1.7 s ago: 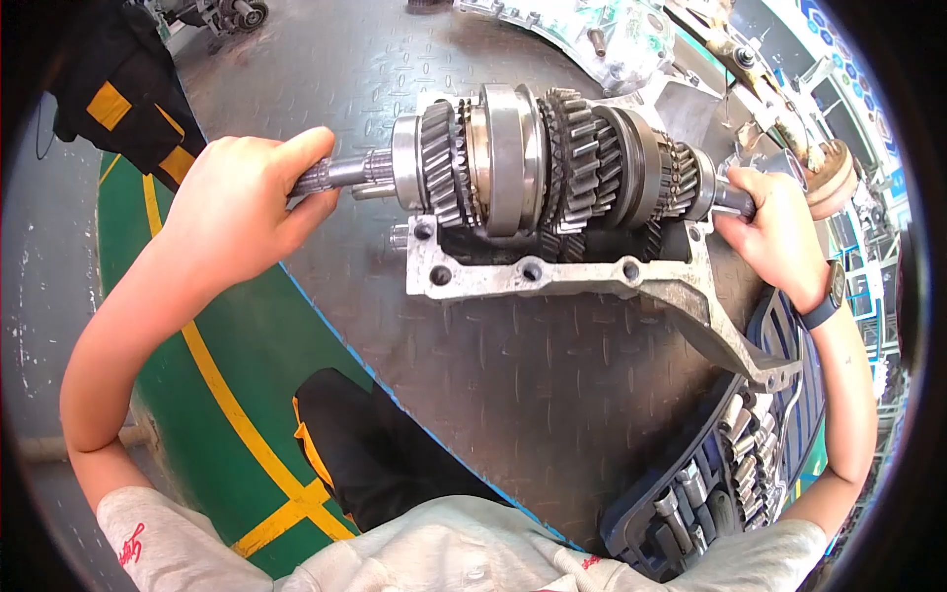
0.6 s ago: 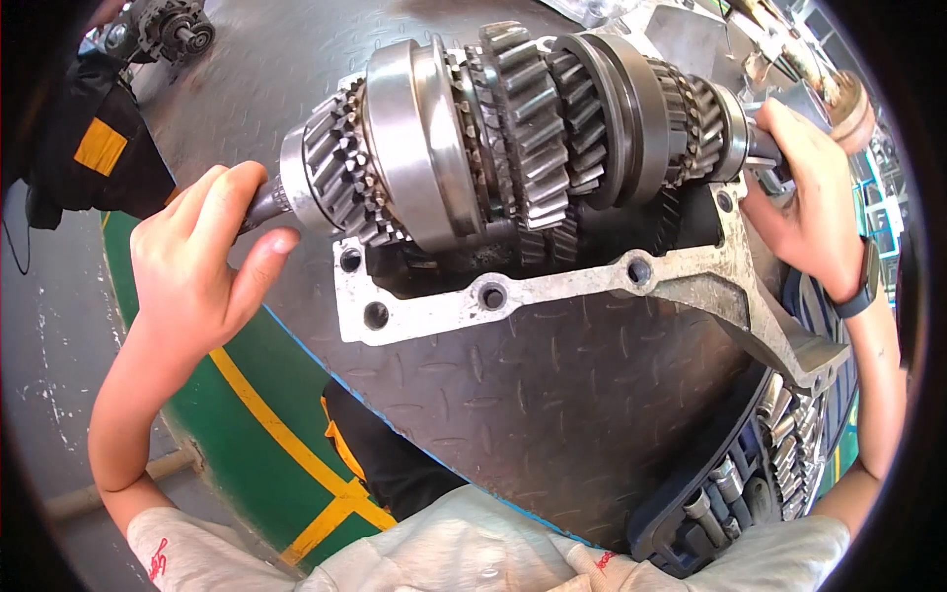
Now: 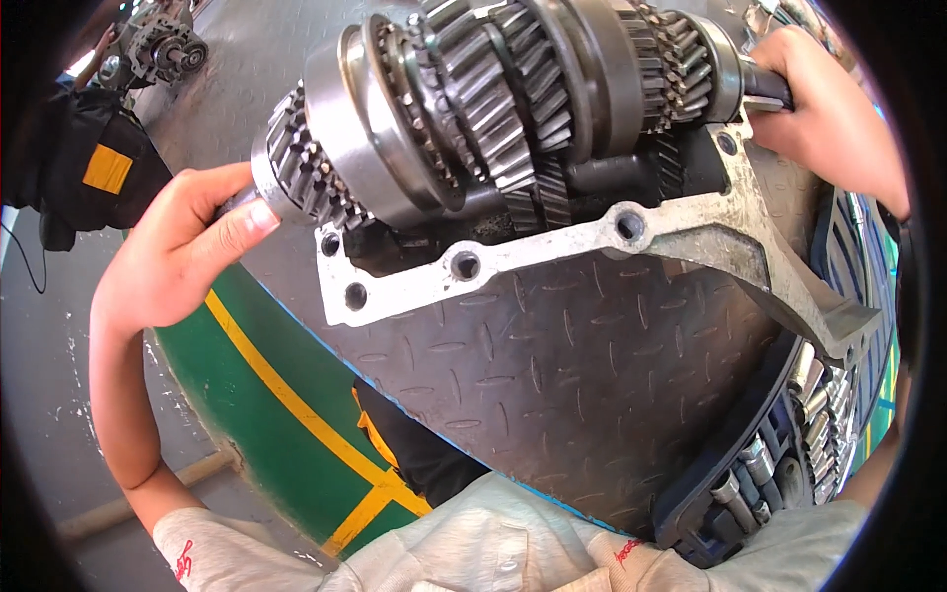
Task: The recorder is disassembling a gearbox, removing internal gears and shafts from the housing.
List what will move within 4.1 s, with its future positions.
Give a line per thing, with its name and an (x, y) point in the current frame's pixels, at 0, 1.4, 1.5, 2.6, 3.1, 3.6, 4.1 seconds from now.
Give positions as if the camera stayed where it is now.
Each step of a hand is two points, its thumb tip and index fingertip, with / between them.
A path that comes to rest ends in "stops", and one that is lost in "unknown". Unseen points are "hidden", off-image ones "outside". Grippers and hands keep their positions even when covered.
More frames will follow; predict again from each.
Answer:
long splined main shaft with gears: (436, 115) (421, 111) (426, 106) (433, 97) (432, 106) (387, 139) (464, 158)
short input shaft with gear: (710, 71) hidden hidden hidden hidden (753, 73) (707, 110)
synchronizer sleeve ring: (595, 71) hidden hidden hidden hidden hidden (586, 135)
small steel bearing: (274, 175) (280, 171) (287, 168) hidden (282, 148) (299, 180) (318, 213)
large helical gear: (308, 160) (315, 152) (324, 148) (346, 132) (339, 127) (292, 147) (356, 195)
small helical gear: (539, 81) hidden hidden hidden hidden hidden (551, 140)
left hand: (277, 216)/(288, 202) (272, 211)/(251, 197) (273, 210)/(249, 197) (377, 184)/(346, 65) (336, 173)/(331, 71) (348, 256)/(349, 107) (372, 277)/(394, 136)
right hand: (776, 111)/(764, 75) (467, 146)/outside (471, 158)/(334, 11) (484, 138)/(391, 19) (339, 19)/(374, 21) (387, 104)/(396, 12) (810, 181)/(775, 98)

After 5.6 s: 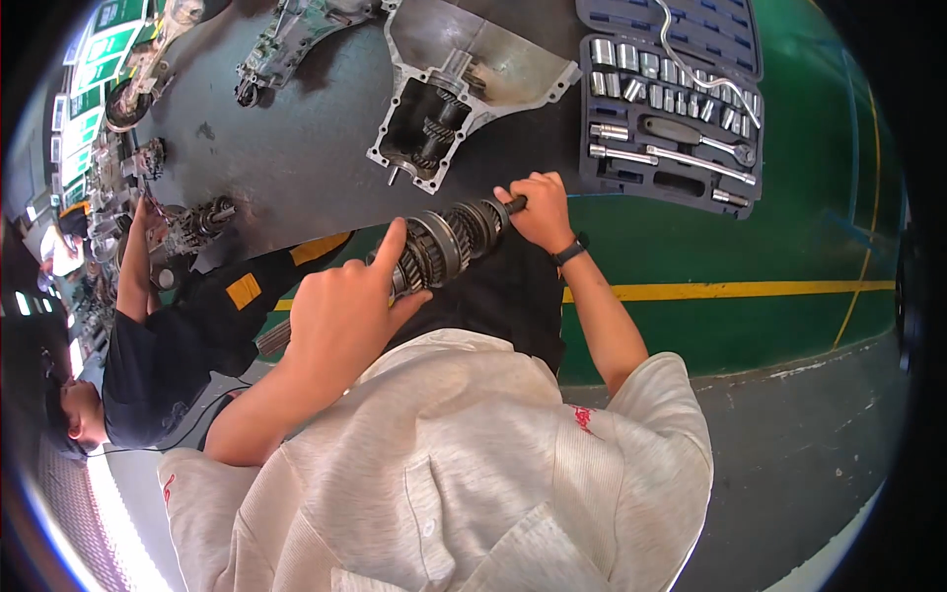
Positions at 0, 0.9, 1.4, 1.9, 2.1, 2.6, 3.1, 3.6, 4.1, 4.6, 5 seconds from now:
long splined main shaft with gears: (436, 247) (456, 211) (463, 216) (476, 211) (483, 208) (483, 209) (491, 200) (469, 209) (490, 207) (519, 200) (565, 197)
synchronizer sleeve ring: (487, 221) (499, 175) (501, 187) (500, 186) (502, 184) (506, 185) (515, 165) stops
small steel bearing: hidden hidden hidden hidden hidden hidden hidden hidden hidden (524, 200) (574, 195)
large helical gear: (407, 269) (420, 239) (426, 223) (444, 219) (449, 216) (451, 216) (465, 209) (467, 199) (485, 197) (516, 200) (563, 196)
left hand: (420, 305)/(398, 226) (451, 259)/(434, 188) (454, 263)/(439, 194) (466, 260)/(461, 187) (472, 255)/(469, 182) (472, 256)/(469, 184) (460, 253)/(472, 185) (464, 257)/(469, 176) (483, 235)/(485, 197) (506, 243)/(484, 168) (563, 210)/(545, 156)
right hand: (500, 193)/(523, 206) (489, 184)/(494, 176) (494, 186)/(504, 171) (472, 175)/(496, 180) (476, 175)/(497, 178) (494, 205)/(505, 161) (510, 185)/(517, 144) (494, 250)/(487, 169) (493, 224)/(494, 180) (502, 221)/(519, 155) (540, 220)/(563, 154)

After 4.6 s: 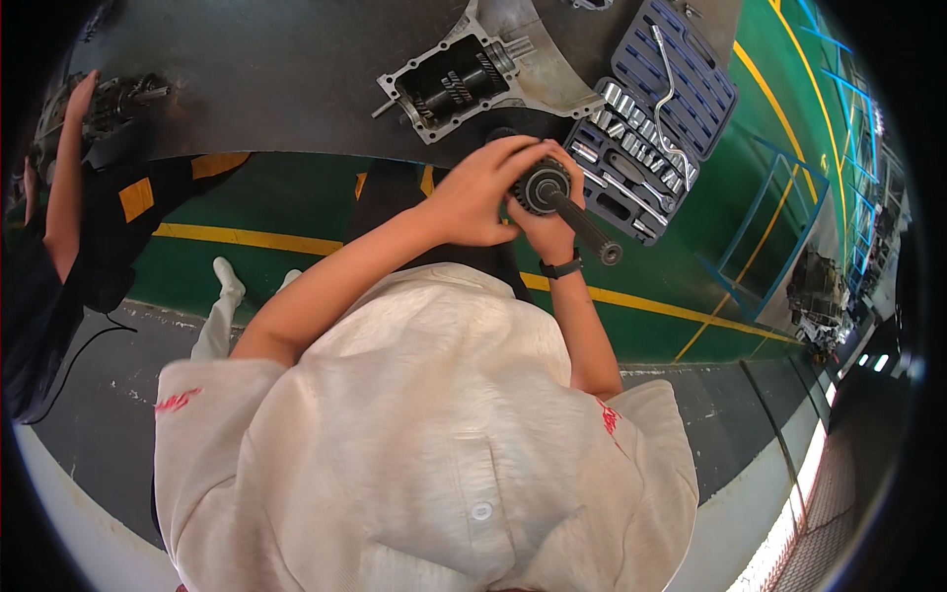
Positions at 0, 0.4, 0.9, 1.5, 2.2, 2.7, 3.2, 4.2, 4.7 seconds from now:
long splined main shaft with gears: (545, 188) (573, 198) (575, 195) (565, 209) (555, 215) (557, 203) stops
small steel bearing: (549, 189) (577, 198) (579, 199) (569, 217) (563, 226) (618, 271) (655, 176) hidden hidden
large helical gear: (542, 186) (573, 197) (575, 194) (563, 206) (549, 210) (553, 201) stops
left hand: (520, 218)/(545, 156) (565, 206)/(580, 165) (572, 207)/(580, 164) (561, 220)/(569, 174) (553, 215)/(569, 181) (563, 220)/(571, 177) (560, 219)/(571, 177) (566, 209)/(564, 167) (564, 212)/(565, 171)
right hand: (507, 195)/(552, 152) (538, 206)/(581, 166) (556, 213)/(597, 182) (557, 228)/(583, 198) (535, 222)/(566, 203) (583, 258)/(616, 238) (629, 168)/(645, 167) (595, 141)/(616, 147) (596, 148)/(626, 144)

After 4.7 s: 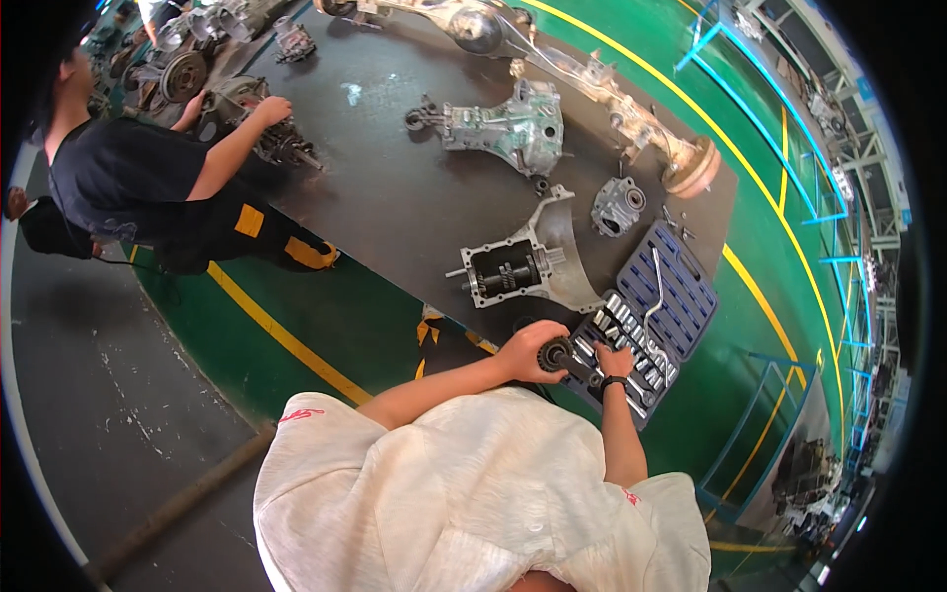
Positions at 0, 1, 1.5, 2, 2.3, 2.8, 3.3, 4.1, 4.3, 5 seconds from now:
long splined main shaft with gears: (556, 355) (561, 355) (554, 342) (551, 339) (550, 341) (556, 343) (568, 355) (574, 388) (581, 399) (608, 417)
large helical gear: (553, 355) (558, 353) (660, 373) (631, 344) (625, 343) (614, 343) (605, 343) stops
left hand: (559, 368)/(565, 335) (557, 361)/(565, 330) (558, 360)/(562, 321) (554, 355)/(557, 317) (554, 359)/(557, 319) (560, 361)/(562, 320) (547, 364)/(549, 329) (537, 332)/(539, 340) stops
right hand: (595, 344)/(620, 344) (548, 365)/(572, 336) (652, 402)/(671, 341) (610, 343)/(636, 336) (594, 346)/(619, 344) (585, 326)/(569, 319) (578, 331)/(561, 334) (579, 354)/(558, 343) (588, 360)/(567, 350) (643, 404)/(602, 410)

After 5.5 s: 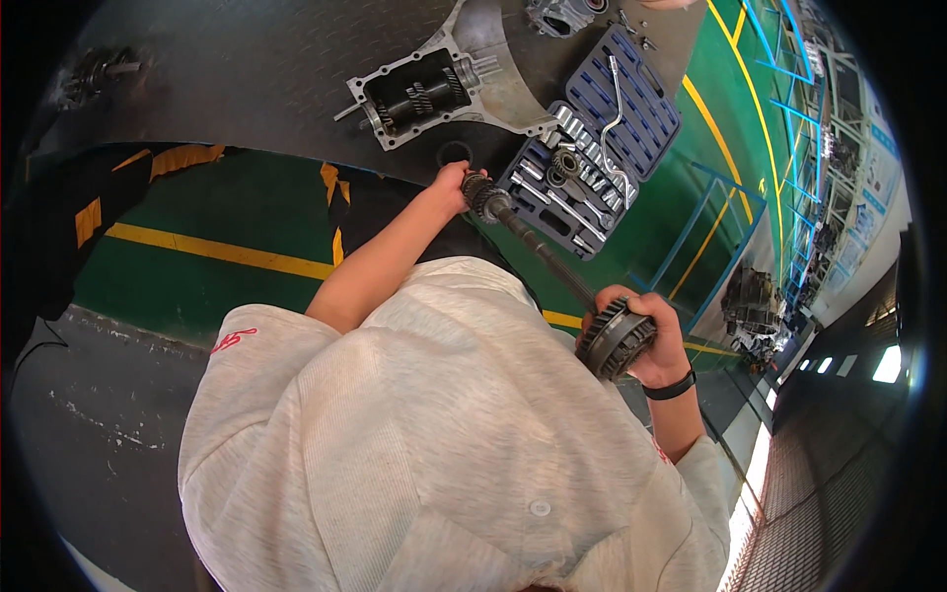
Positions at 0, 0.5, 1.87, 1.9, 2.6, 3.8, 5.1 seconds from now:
long splined main shaft with gears: (598, 314) (616, 318) (688, 190) (684, 185) (590, 190) (588, 176) (601, 176)
short input shaft with gear: (473, 185) (476, 185) (463, 191) (463, 192) (444, 197) (443, 194) (458, 181)
small helical gear: (493, 204) (495, 201) (479, 204) (477, 204) (462, 210) (459, 207) (563, 238)
dark synchronizer hub: (482, 194) (485, 192) hidden hidden hidden hidden (463, 187)
left hand: (465, 160)/(474, 169) (467, 161)/(479, 168) (457, 162)/(467, 169) (457, 161)/(466, 168) (447, 161)/(449, 169) (447, 159)/(449, 167) (453, 153)/(463, 160)
right hand: (634, 299)/(600, 305) (662, 310)/(624, 313) (708, 179)/(688, 181) (706, 174)/(686, 175) (610, 200)/(595, 195) (593, 183)/(582, 193) (577, 237)/(537, 200)

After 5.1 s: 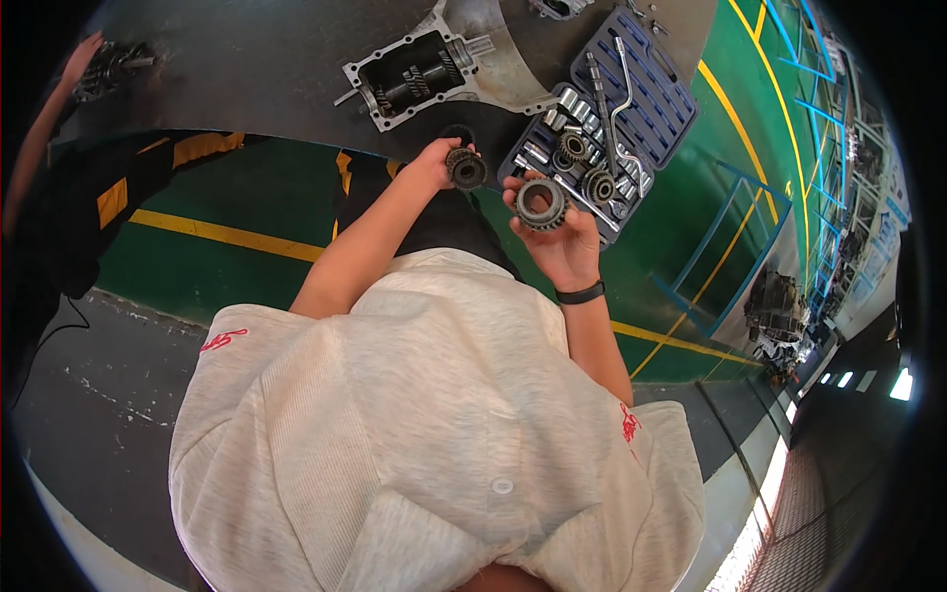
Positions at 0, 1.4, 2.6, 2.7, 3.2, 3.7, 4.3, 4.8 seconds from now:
short input shaft with gear: (463, 166) (456, 159) (460, 154) (457, 153) (461, 156) (475, 155) (448, 163) (392, 203)
small helical gear: (540, 204) (560, 180) hidden hidden (563, 186) stops
dark synchronizer hub: (468, 172) (458, 163) (541, 168) (537, 171) (465, 166) (493, 166) (517, 166) (484, 164)
left hand: (458, 138)/(467, 144) (454, 136)/(461, 139) (455, 135)/(465, 137) (454, 134)/(464, 136) (464, 136)/(476, 136) (461, 135)/(476, 138) (453, 142)/(458, 145) (413, 164)/(410, 172)
right hand: (567, 211)/(527, 174) (545, 180)/(571, 175) (535, 177)/(537, 147) (546, 179)/(540, 149) (457, 179)/(463, 146) (480, 174)/(493, 148) (526, 150)/(505, 156) (477, 152)/(479, 153)

